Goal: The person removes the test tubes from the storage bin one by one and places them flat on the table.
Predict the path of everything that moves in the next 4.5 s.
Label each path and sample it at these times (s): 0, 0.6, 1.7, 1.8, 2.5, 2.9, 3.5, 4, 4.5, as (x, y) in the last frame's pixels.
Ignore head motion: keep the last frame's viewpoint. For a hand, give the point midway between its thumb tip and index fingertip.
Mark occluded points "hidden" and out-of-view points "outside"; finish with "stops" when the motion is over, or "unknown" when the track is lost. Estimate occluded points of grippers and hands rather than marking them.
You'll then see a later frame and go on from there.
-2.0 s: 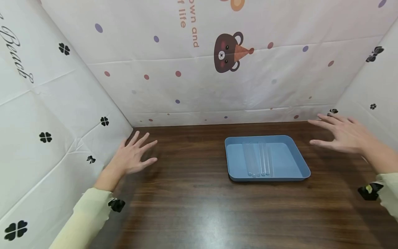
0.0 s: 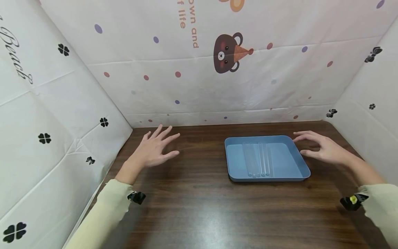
left hand: (179, 144) (179, 144) (185, 145) (186, 145) (193, 144) unknown
right hand: (301, 148) (302, 155) (303, 157) (303, 157) (301, 155) stops

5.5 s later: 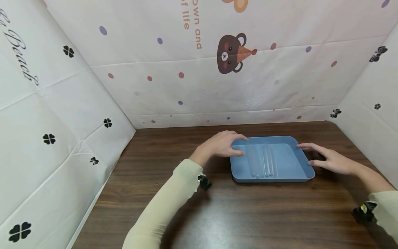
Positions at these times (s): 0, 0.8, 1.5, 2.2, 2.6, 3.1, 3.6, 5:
left hand: (248, 148) (253, 149) (256, 153) (256, 156) (255, 159) (255, 160) (255, 160) (256, 156)

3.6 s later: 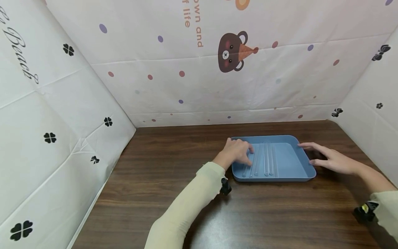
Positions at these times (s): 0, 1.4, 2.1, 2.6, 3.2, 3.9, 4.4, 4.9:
clear glass test tube: (248, 160) (246, 158) (243, 151) (236, 152) (222, 147) (206, 146) (194, 144) (181, 146)
left hand: (255, 159) (256, 156) (252, 150) (245, 150) (229, 146) (213, 143) (200, 142) (187, 144)

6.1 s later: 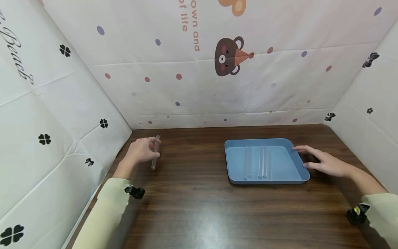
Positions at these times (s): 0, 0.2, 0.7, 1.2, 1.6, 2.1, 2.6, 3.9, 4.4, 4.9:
clear glass test tube: (155, 152) (154, 154) (152, 159) stops
left hand: (160, 149) (158, 151) (156, 157) (156, 157) (156, 157) (156, 156) (157, 155) (177, 146) (193, 146) (209, 146)

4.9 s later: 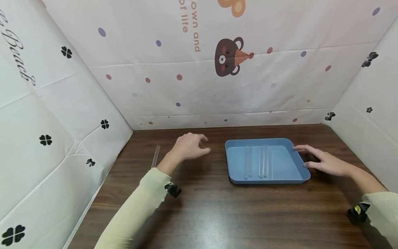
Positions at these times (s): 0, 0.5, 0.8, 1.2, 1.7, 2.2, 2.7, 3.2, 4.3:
left hand: (210, 146) (223, 146) (230, 146) (238, 147) (246, 147) (248, 150) (251, 154) (248, 158) (250, 162)

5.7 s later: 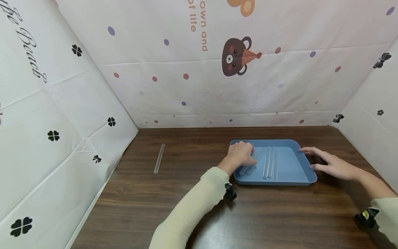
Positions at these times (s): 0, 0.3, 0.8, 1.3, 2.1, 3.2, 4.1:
clear glass test tube: (250, 161) (251, 160) (249, 156) (247, 154) (232, 151) (204, 148) (184, 149)
left hand: (258, 158) (259, 155) (257, 150) (255, 149) (238, 146) (207, 143) (187, 144)

